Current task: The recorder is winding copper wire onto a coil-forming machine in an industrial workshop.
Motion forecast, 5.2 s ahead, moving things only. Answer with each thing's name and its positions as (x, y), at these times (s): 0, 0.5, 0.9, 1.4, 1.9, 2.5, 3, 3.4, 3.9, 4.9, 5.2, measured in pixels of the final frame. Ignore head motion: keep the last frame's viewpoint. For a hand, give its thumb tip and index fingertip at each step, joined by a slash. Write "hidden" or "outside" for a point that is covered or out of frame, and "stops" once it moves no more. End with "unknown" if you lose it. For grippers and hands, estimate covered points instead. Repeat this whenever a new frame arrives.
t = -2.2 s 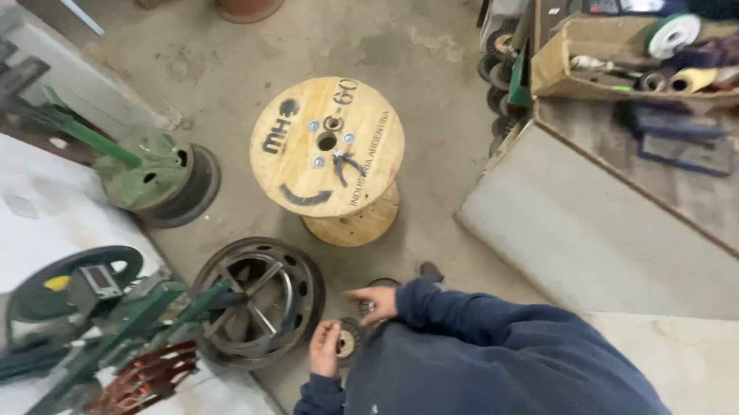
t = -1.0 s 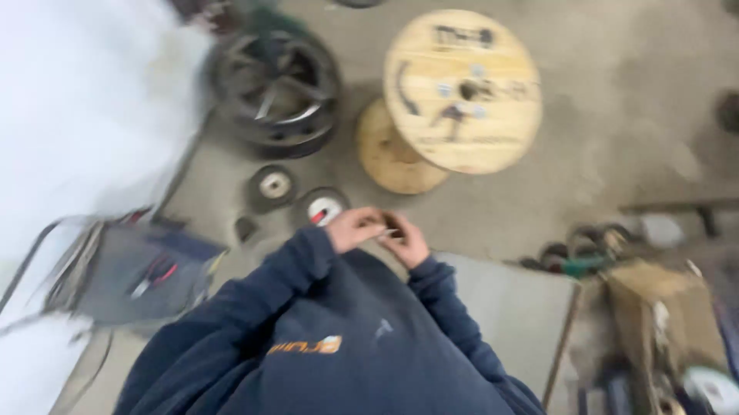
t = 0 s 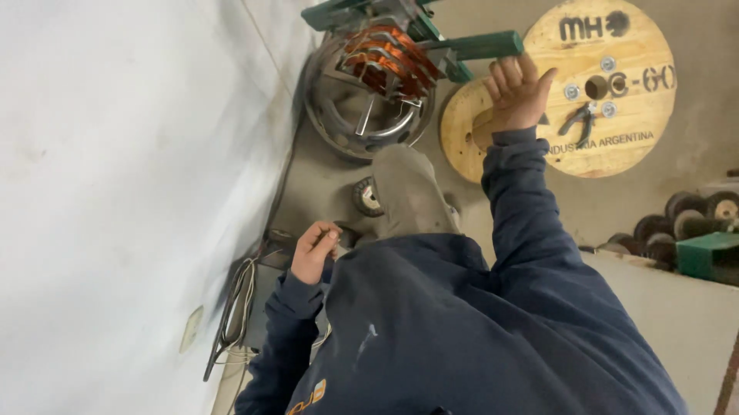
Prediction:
short yellow tie wire: hidden hidden (378, 170) (407, 176) (393, 165) (438, 64) (430, 68) (412, 91) (426, 74) (423, 83) (417, 72)
left hand: (332, 232)/(337, 233) (340, 178)/(345, 181) (365, 169)/(371, 170) (385, 159)/(402, 169) (377, 149)/(393, 157) (392, 124)/(393, 109) (400, 94)/(402, 86) (402, 99)/(410, 89) (409, 90)/(411, 91) (396, 100)/(397, 84) (399, 94)/(401, 83)
right hand: (557, 71)/(521, 50) (531, 47)/(503, 36) (493, 53)/(498, 34) (429, 187)/(424, 147) (407, 175)/(400, 176) (475, 64)/(479, 62) (448, 57)/(444, 53) (423, 108)/(426, 99) (450, 70)/(450, 68) (434, 74)/(435, 68) (430, 65)/(432, 61)

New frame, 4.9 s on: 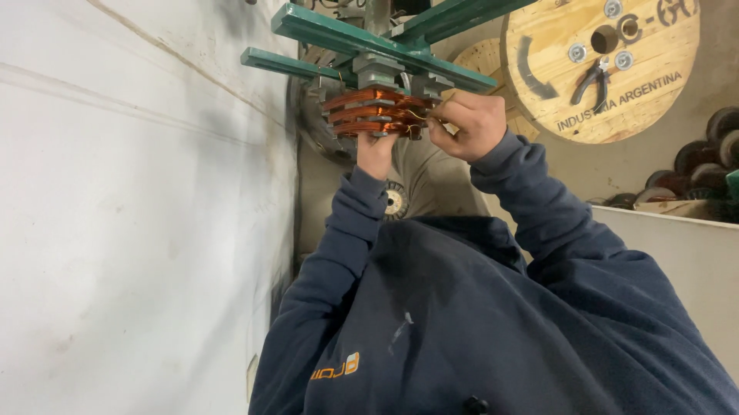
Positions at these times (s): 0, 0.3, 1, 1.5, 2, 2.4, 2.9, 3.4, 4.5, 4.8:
short yellow tie wire: (423, 116) (413, 109) (395, 117) (386, 118) (390, 112) (387, 111) (397, 113) hidden (441, 111) (446, 121)
left hand: (396, 130)/(394, 114) (399, 127)/(398, 115) (391, 150)/(398, 126) (353, 138)/(375, 137) (358, 114)/(387, 106) (356, 119)/(380, 109) (368, 133)/(384, 129) (416, 123)/(414, 106) (430, 122)/(432, 116) (444, 131)/(448, 112)
right hand: (434, 120)/(434, 115) (428, 110)/(429, 106) (422, 121)/(403, 110) (427, 124)/(412, 120) (411, 122)/(415, 111) (415, 126)/(421, 108) (425, 113)/(422, 99) (418, 110)/(423, 101) (454, 111)/(454, 98) (455, 129)/(455, 112)

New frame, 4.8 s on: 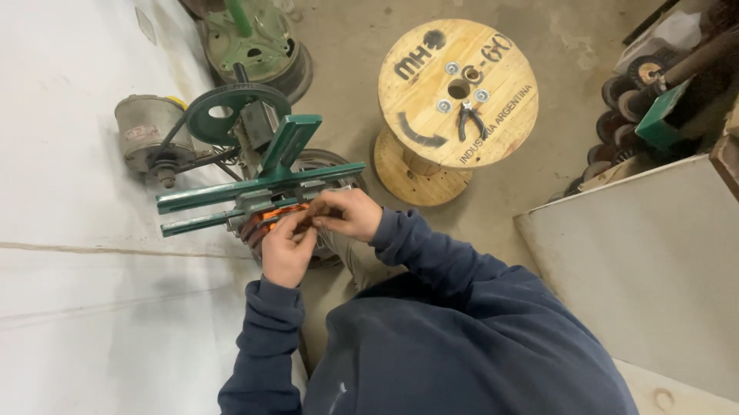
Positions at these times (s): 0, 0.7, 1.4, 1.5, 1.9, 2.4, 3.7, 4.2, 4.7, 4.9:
short yellow tie wire: (309, 219) (310, 218) hidden hidden hidden (309, 215) (290, 211) (288, 215) (299, 211) (303, 209)
left hand: (312, 227)/(310, 212) (306, 226)/(305, 220) (305, 221)/(303, 210) (304, 222)/(302, 211) (301, 226)/(305, 213) (302, 222)/(304, 213) (291, 249)/(293, 244) (298, 235)/(296, 226) (296, 226)/(296, 221) (293, 217)/(290, 215)
right hand: (317, 222)/(311, 211) (315, 222)/(309, 212) (310, 221)/(308, 208) (307, 220)/(304, 208) (304, 217)/(291, 206) (318, 218)/(320, 208) (293, 186)/(303, 181) (286, 186)/(289, 185) (296, 196)/(301, 193) (311, 204)/(311, 199)

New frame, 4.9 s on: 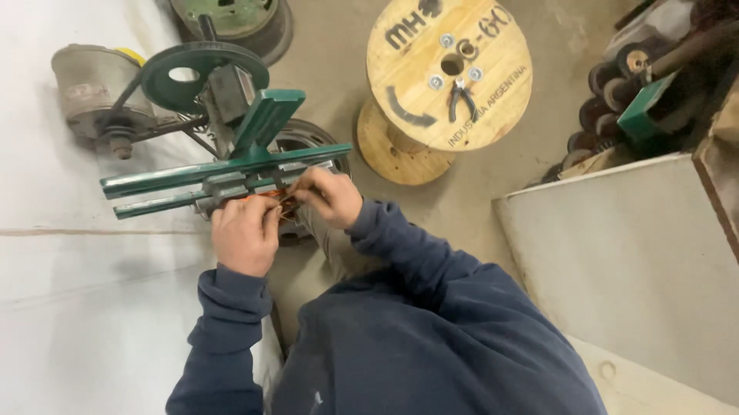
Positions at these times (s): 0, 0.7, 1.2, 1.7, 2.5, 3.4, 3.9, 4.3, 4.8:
short yellow tie wire: (286, 201) (288, 204) (268, 207) (264, 210) (269, 206) (280, 212) (280, 208) (278, 203) hidden
left hand: (274, 210)/(271, 208) (281, 218)/(281, 211) (260, 238)/(258, 228) (261, 237)/(261, 226) (263, 234)/(262, 225) (268, 221)/(265, 219) (281, 216)/(280, 215) (287, 214)/(278, 200) (284, 212)/(282, 206)
right hand: (296, 196)/(296, 190) (304, 206)/(308, 197) (290, 197)/(283, 189) (252, 208)/(266, 199) (263, 203)/(266, 193) (265, 186)/(267, 178) (270, 190)/(269, 179) (290, 193)/(290, 184) (298, 218)/(295, 208)

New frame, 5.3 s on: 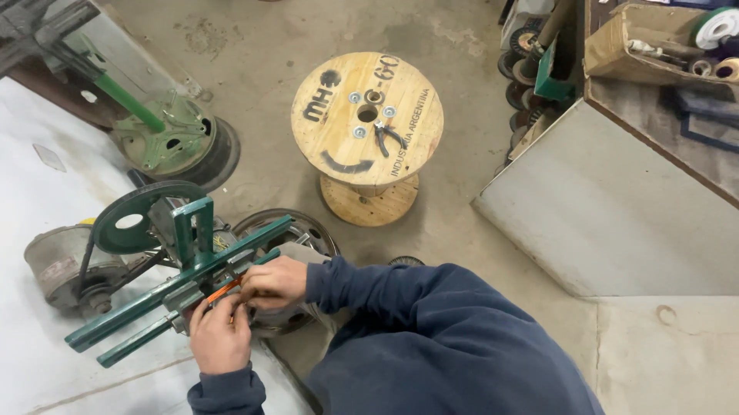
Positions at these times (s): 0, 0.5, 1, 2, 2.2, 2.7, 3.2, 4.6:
left hand: (241, 306)/(240, 299) (240, 304)/(241, 298) (230, 306)/(225, 302) (242, 307)/(238, 297) (237, 313)/(236, 303) (246, 318)/(244, 314) (297, 341)/(292, 336) (308, 349)/(309, 347)
right hand: (254, 305)/(246, 296) (249, 297)/(242, 290) (241, 302)/(235, 292) (246, 296)/(246, 288) (237, 287)/(237, 277) (215, 286)/(218, 275) (318, 254)/(321, 248) (390, 168)/(394, 167)

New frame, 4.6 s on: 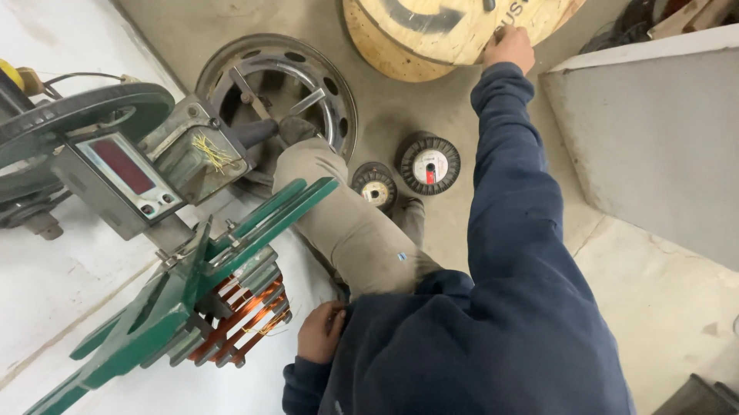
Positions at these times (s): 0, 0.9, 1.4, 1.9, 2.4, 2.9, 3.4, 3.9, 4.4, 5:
short yellow tie wire: hidden hidden hidden (372, 315) (363, 374) (320, 414) (232, 391) (231, 365) (220, 374) hidden
left hand: (342, 313)/(342, 306) (347, 320)/(346, 313) (346, 319)/(345, 311) (361, 324)/(334, 288) (348, 397)/(348, 387) outside (281, 359)/(273, 342) (266, 355)/(253, 313) (248, 378)/(223, 317) (252, 360)/(225, 313)
right hand: (492, 34)/(499, 32) (475, 60)/(482, 53) (475, 47)/(483, 45) (387, 314)/(386, 303) (387, 362)/(373, 347) outside/(317, 381) (249, 398)/(253, 383) (234, 369)/(234, 356) (220, 376)/(194, 356) (226, 356)/(225, 346)

